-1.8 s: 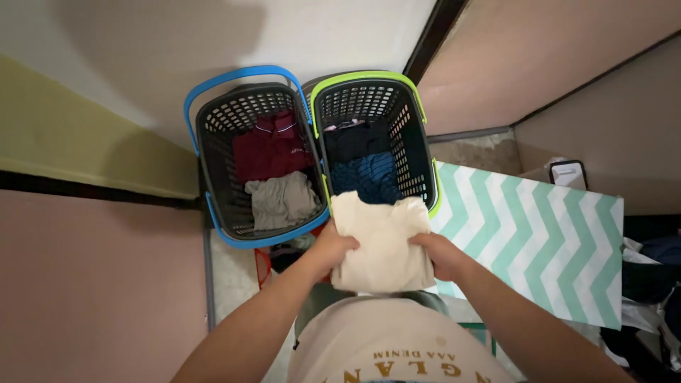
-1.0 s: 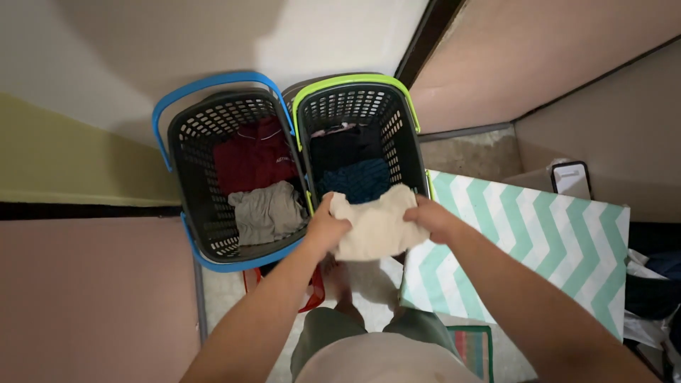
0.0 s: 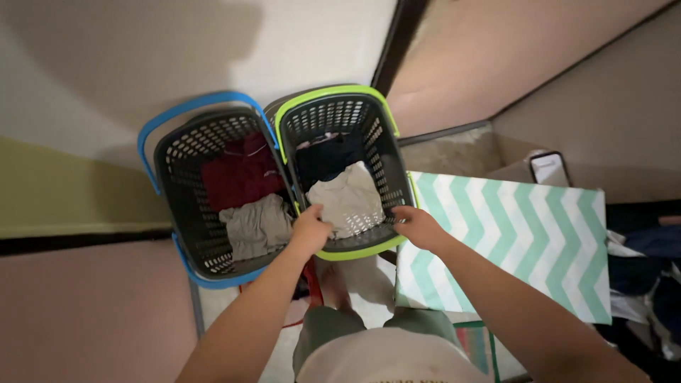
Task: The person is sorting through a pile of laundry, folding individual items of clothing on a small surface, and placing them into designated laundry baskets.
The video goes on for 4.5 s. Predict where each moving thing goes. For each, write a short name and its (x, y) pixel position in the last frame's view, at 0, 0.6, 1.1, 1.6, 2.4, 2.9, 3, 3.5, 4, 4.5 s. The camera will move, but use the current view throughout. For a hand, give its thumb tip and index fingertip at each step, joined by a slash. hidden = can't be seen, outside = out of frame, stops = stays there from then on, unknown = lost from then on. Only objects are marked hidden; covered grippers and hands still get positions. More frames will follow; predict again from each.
left hand: (333, 224)/(322, 206) (398, 242)/(397, 220) (570, 330)/(569, 308) outside outside outside outside outside outside outside
right hand: (395, 228)/(394, 211) (479, 278)/(482, 254) (626, 379)/(625, 358) outside outside outside outside outside outside outside

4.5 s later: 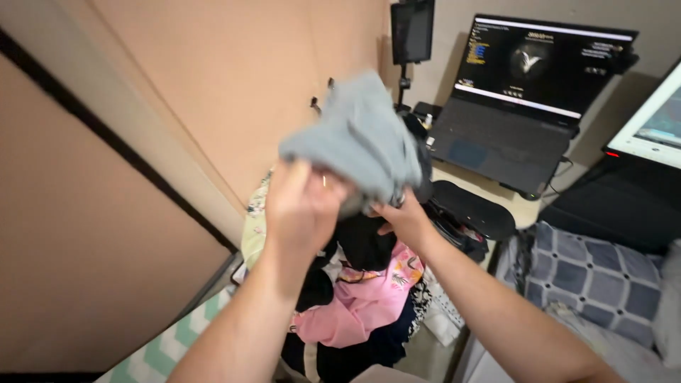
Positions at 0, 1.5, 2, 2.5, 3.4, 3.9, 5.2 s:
gray polo shirt with dark collar: (356, 138) outside outside outside outside outside outside
left hand: (311, 153)/(330, 138) outside outside outside outside outside outside
right hand: (372, 202)/(382, 190) outside outside outside outside outside outside

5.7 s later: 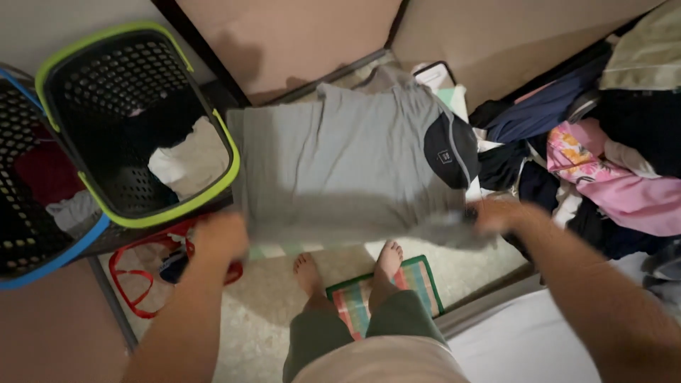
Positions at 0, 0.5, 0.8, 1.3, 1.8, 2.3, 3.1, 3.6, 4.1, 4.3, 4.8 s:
gray polo shirt with dark collar: (351, 168) (351, 156) (349, 152) (354, 169) (353, 164) (351, 159) (350, 161) (365, 156) (367, 156) (361, 157) (356, 157)
left hand: (237, 236)/(238, 242) (251, 209)/(233, 204) (259, 189)/(232, 190) (248, 241)/(234, 242) (269, 224)/(273, 202) (261, 213)/(260, 212) (401, 151)/(392, 144) (426, 170)/(426, 165) (380, 151)/(384, 148) (299, 129)/(303, 130) (265, 109)/(269, 105)
right hand: (475, 231)/(468, 209) (450, 198)/(470, 200) (446, 182)/(458, 190) (463, 227)/(483, 245) (450, 179)/(474, 178) (466, 148)/(469, 140) (453, 136)/(460, 135) (482, 167)/(468, 163) (460, 132)/(455, 128) (444, 88)/(447, 84) (420, 83)/(427, 86)

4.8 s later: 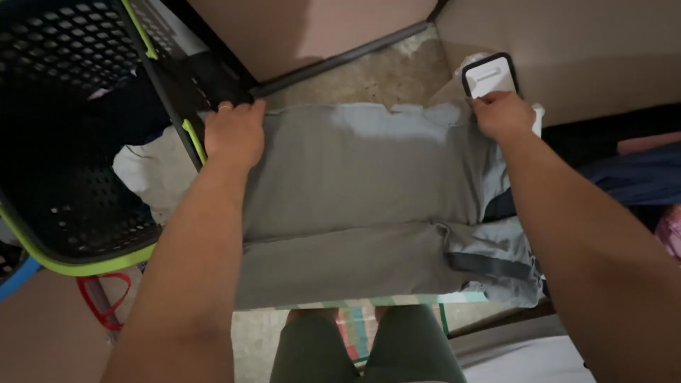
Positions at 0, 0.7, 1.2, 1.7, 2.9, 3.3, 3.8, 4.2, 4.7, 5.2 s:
gray polo shirt with dark collar: (372, 204) (379, 252) (382, 266) (388, 264) (327, 255) (336, 302) (415, 261) (471, 266) (475, 246) (497, 279)
left hand: (249, 125)/(257, 115) (248, 247)/(251, 244) (397, 253)/(390, 228) (463, 210)/(445, 200) (211, 290)/(204, 281) (261, 348)/(262, 325) (429, 329)/(427, 292) (495, 277)/(495, 251) (515, 207)/(513, 211) (532, 223)/(532, 221)
right hand: (475, 98)/(483, 101) (528, 237)/(514, 224) (507, 220)/(505, 204) (534, 199)/(524, 209) (219, 219)/(232, 180) (251, 227)/(258, 237) (403, 227)/(405, 208) (538, 278)/(551, 262) (517, 298)/(527, 290) (459, 366)/(468, 359)

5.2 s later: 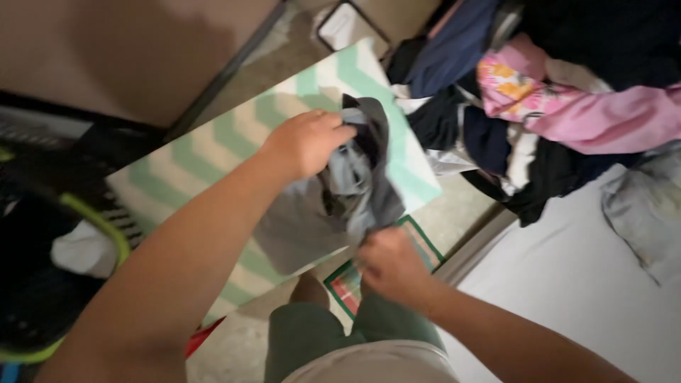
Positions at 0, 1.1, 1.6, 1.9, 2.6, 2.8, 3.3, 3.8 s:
gray polo shirt with dark collar: (332, 191) (253, 229) (254, 236) (253, 235) (273, 197) (271, 200) (277, 200) (268, 206)
left hand: (335, 137)/(342, 135) (225, 185)/(234, 180) (220, 215)/(222, 222) (209, 205)/(214, 207) (222, 223)/(221, 211) (248, 259)/(239, 246) (228, 204)/(232, 212) (222, 204)/(201, 202)
right hand: (360, 271)/(363, 261) (280, 216)/(275, 206) (273, 216)/(244, 203) (271, 175)/(260, 156) (326, 156)/(338, 155) (341, 184)/(339, 161) (295, 212)/(295, 196) (252, 149)/(258, 118)

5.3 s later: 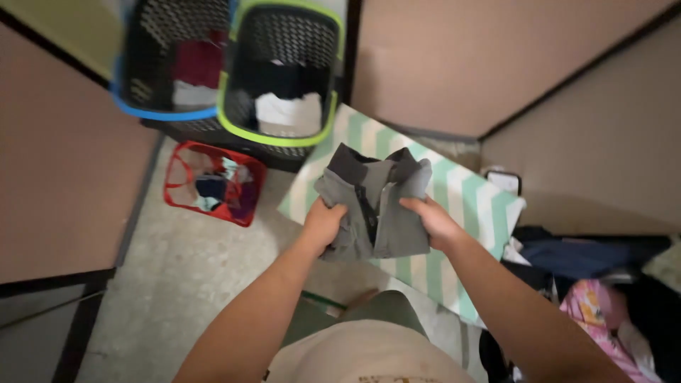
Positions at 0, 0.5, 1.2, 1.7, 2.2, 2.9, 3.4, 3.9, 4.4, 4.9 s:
gray polo shirt with dark collar: (375, 205) (203, 187) (97, 57) (131, 3) (182, 35) (208, 56) (206, 65) stops
left hand: (348, 206)/(334, 192) (162, 190)/(169, 179) (36, 49)/(53, 47) outside (152, 30)/(141, 18) (189, 75)/(198, 64) (167, 62)/(176, 55) outside/(80, 1) outside/(20, 41) (70, 98)/(101, 101)
right hand: (396, 198)/(404, 192) (209, 179)/(245, 167) (98, 48)/(143, 46) outside (198, 40)/(217, 30) (211, 72)/(209, 58) (193, 67)/(198, 47) (138, 32)/outside (105, 91)/(139, 59) (127, 187)/(174, 163)

